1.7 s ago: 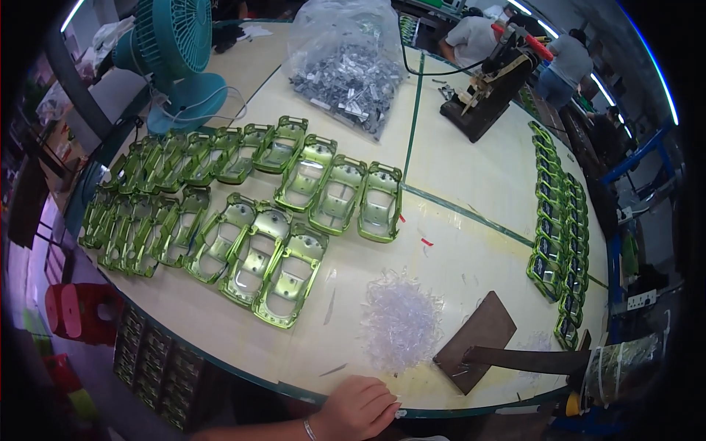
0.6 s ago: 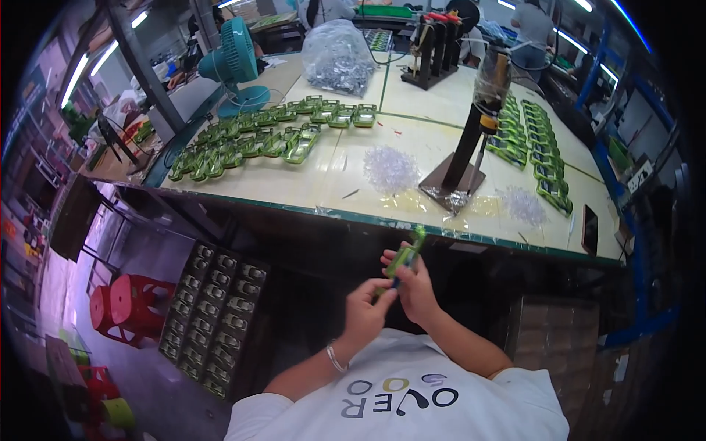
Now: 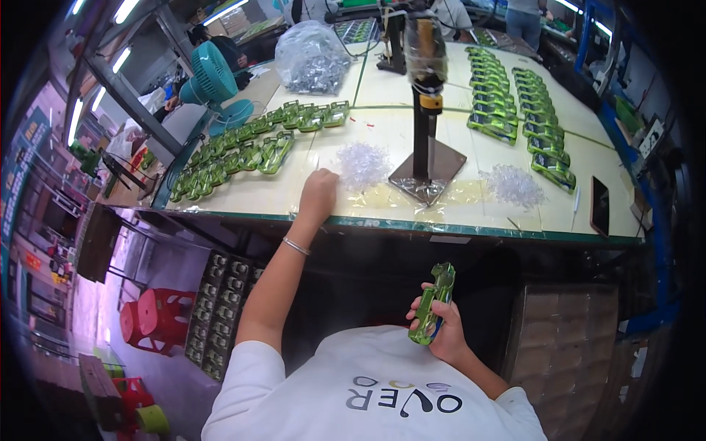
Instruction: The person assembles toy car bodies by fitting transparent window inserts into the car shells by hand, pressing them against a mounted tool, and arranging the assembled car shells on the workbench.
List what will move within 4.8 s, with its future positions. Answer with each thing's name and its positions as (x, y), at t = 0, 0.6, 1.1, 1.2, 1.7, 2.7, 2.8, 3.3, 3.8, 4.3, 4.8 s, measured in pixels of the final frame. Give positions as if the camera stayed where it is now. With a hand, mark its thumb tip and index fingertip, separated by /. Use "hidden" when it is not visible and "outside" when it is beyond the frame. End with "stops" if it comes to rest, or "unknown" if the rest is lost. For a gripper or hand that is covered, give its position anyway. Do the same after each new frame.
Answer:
green toy car shell: (432, 303) (423, 301) (448, 297) (446, 298) (418, 304) (415, 287) (417, 281) (414, 274) (412, 275) (403, 278) (411, 288)
left hand: (333, 181)/(335, 179) (318, 167)/(319, 163) (324, 170)/(326, 168) (324, 170)/(325, 170) (315, 185)/(316, 185) (314, 186)/(312, 186) (328, 204)/(329, 196) (393, 274)/(396, 252) (394, 278)/(398, 255) (396, 278)/(397, 258) (387, 260)/(404, 267)
right hand: (435, 302)/(425, 285) (429, 300)/(417, 284) (450, 296)/(441, 277) (447, 297)/(439, 279) (410, 306)/(409, 286) (399, 308)/(415, 267) (403, 302)/(419, 257) (399, 290)/(414, 245) (399, 290)/(414, 247) (398, 295)/(414, 255) (499, 211)/(501, 205)

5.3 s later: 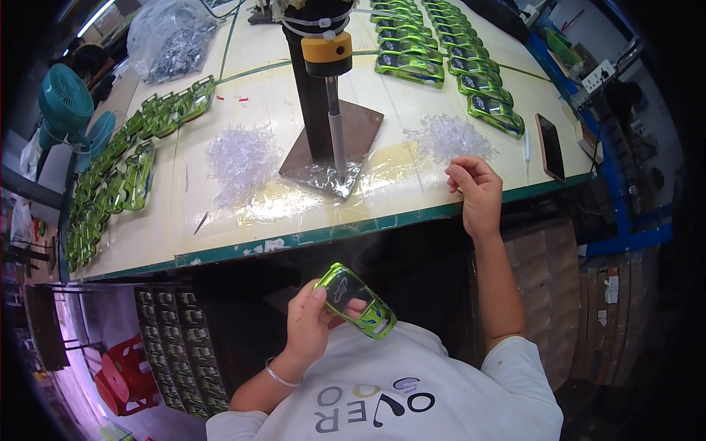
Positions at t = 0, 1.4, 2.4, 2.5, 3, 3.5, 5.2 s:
green toy car shell: (355, 301) (348, 300) (347, 295) (347, 294) (352, 292) (377, 256) (368, 221)
left hand: (319, 286)/(343, 285) (353, 294)/(365, 282) (347, 287)/(361, 272) (346, 285)/(362, 271) (362, 302)/(345, 245) (382, 296)/(355, 203) (384, 274)/(335, 191)
right hand: (454, 166)/(450, 164) (380, 273)/(375, 261) (357, 319)/(368, 253) (360, 313)/(370, 247) (361, 309)/(353, 287) (418, 220)/(354, 225) (413, 176)/(361, 193)

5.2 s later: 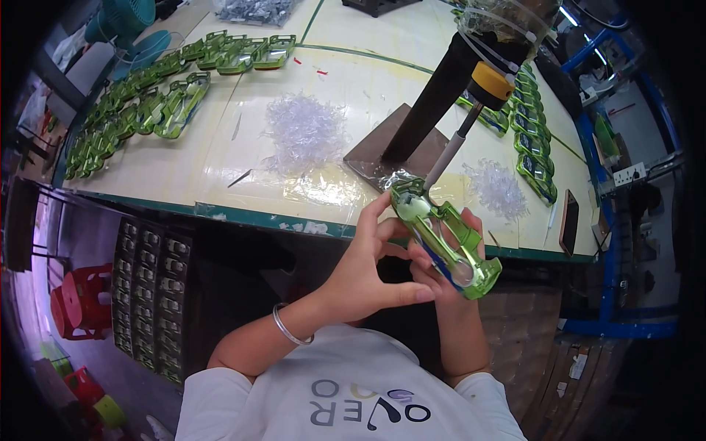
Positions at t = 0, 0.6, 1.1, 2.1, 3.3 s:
green toy car shell: (445, 238) (462, 234) (463, 235) (478, 120) (477, 127)
green toy car shell: (275, 53) (275, 53) (275, 53) (278, 48) (378, 308)
left hand: (430, 289)/(396, 196) (432, 333)/(399, 195) (430, 332)/(398, 199) (292, 78)/(287, 62) (261, 131)/(257, 132)
right hand: (467, 209)/(421, 207) (478, 204)/(435, 212) (476, 205)/(433, 208) (475, 131)/(482, 108) (399, 298)/(356, 271)

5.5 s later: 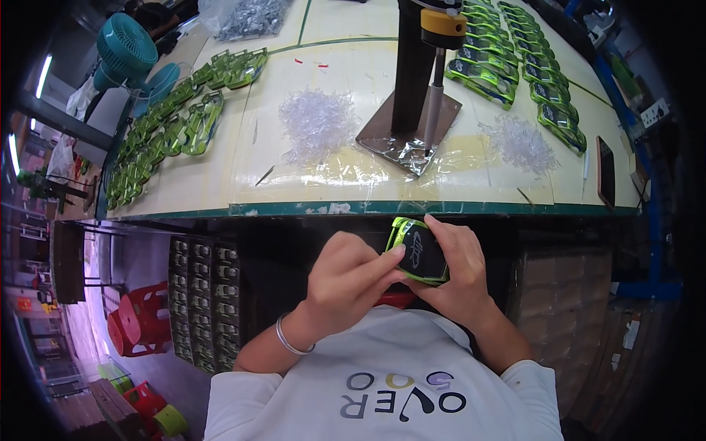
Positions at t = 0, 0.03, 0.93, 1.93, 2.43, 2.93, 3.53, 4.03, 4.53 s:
green toy car shell: (418, 250) (419, 250) (421, 254) (401, 275) (413, 278) (424, 274) (439, 276) stops
left hand: (398, 278)/(402, 251) (401, 278)/(405, 251) (400, 253)/(421, 252) (354, 247)/(379, 246) (368, 251)/(394, 248) (389, 265)/(401, 258) (428, 286)/(431, 285) (436, 291)/(433, 290) (433, 286)/(431, 287)
right hand: (409, 273)/(428, 220) (409, 273)/(429, 219) (420, 277)/(438, 227) (501, 149)/(501, 144) (506, 189)/(496, 182) (463, 235)/(456, 228) (455, 266)/(456, 256) (463, 269)/(464, 257) (447, 282)/(455, 255)

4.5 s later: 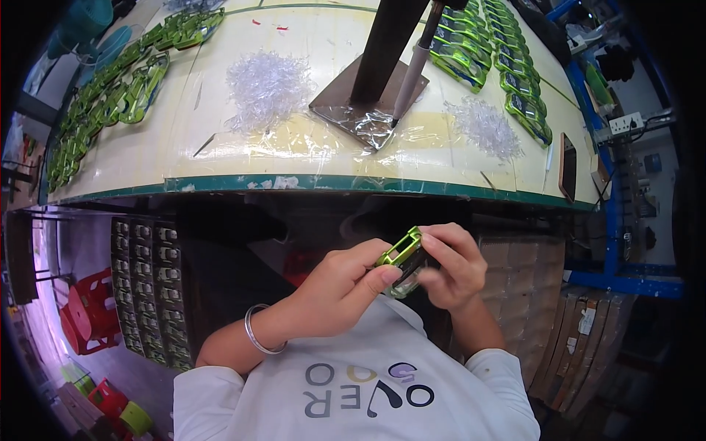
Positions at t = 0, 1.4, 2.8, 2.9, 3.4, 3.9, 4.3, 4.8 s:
green toy car shell: (404, 262) (419, 212) (455, 183) (453, 182) (437, 170) (450, 164) (451, 162) (451, 201)
left hand: (395, 273)/(392, 272) (403, 244)/(385, 153) (446, 189)/(402, 134) (445, 194)/(401, 135) (423, 247)/(367, 143) (434, 277)/(375, 138) (432, 288)/(372, 140) (374, 253)/(375, 214)
right hand: (409, 267)/(420, 239) (454, 183)/(382, 167) (495, 157)/(424, 148) (491, 156)/(426, 147) (457, 141)/(409, 147) (468, 134)/(420, 144) (465, 134)/(425, 143) (469, 167)/(428, 176)

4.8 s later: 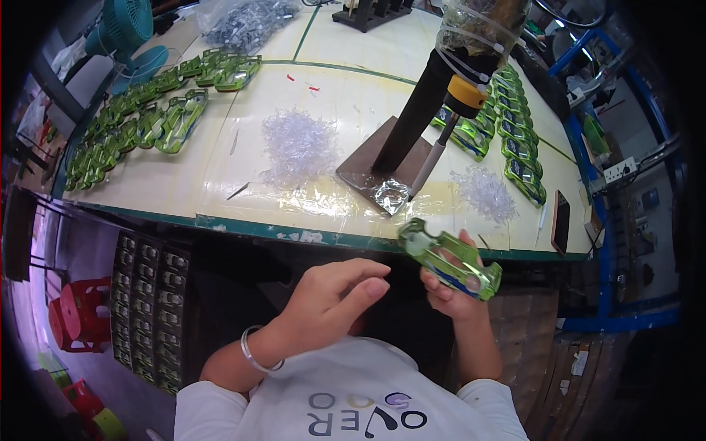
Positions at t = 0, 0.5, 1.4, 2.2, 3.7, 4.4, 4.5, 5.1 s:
green toy car shell: (450, 259) (471, 147) (479, 126) stops
green toy car shell: (182, 121) (182, 121) (182, 121) (278, 206) (393, 338) (416, 335) (418, 333) (428, 315)
right hand: (467, 229)/(432, 237) (459, 144)/(457, 125) (477, 145)/(479, 125) (341, 303)/(348, 253) (382, 334)/(370, 310) (403, 329)/(391, 320) (405, 328)/(393, 319) (413, 310)/(401, 302)

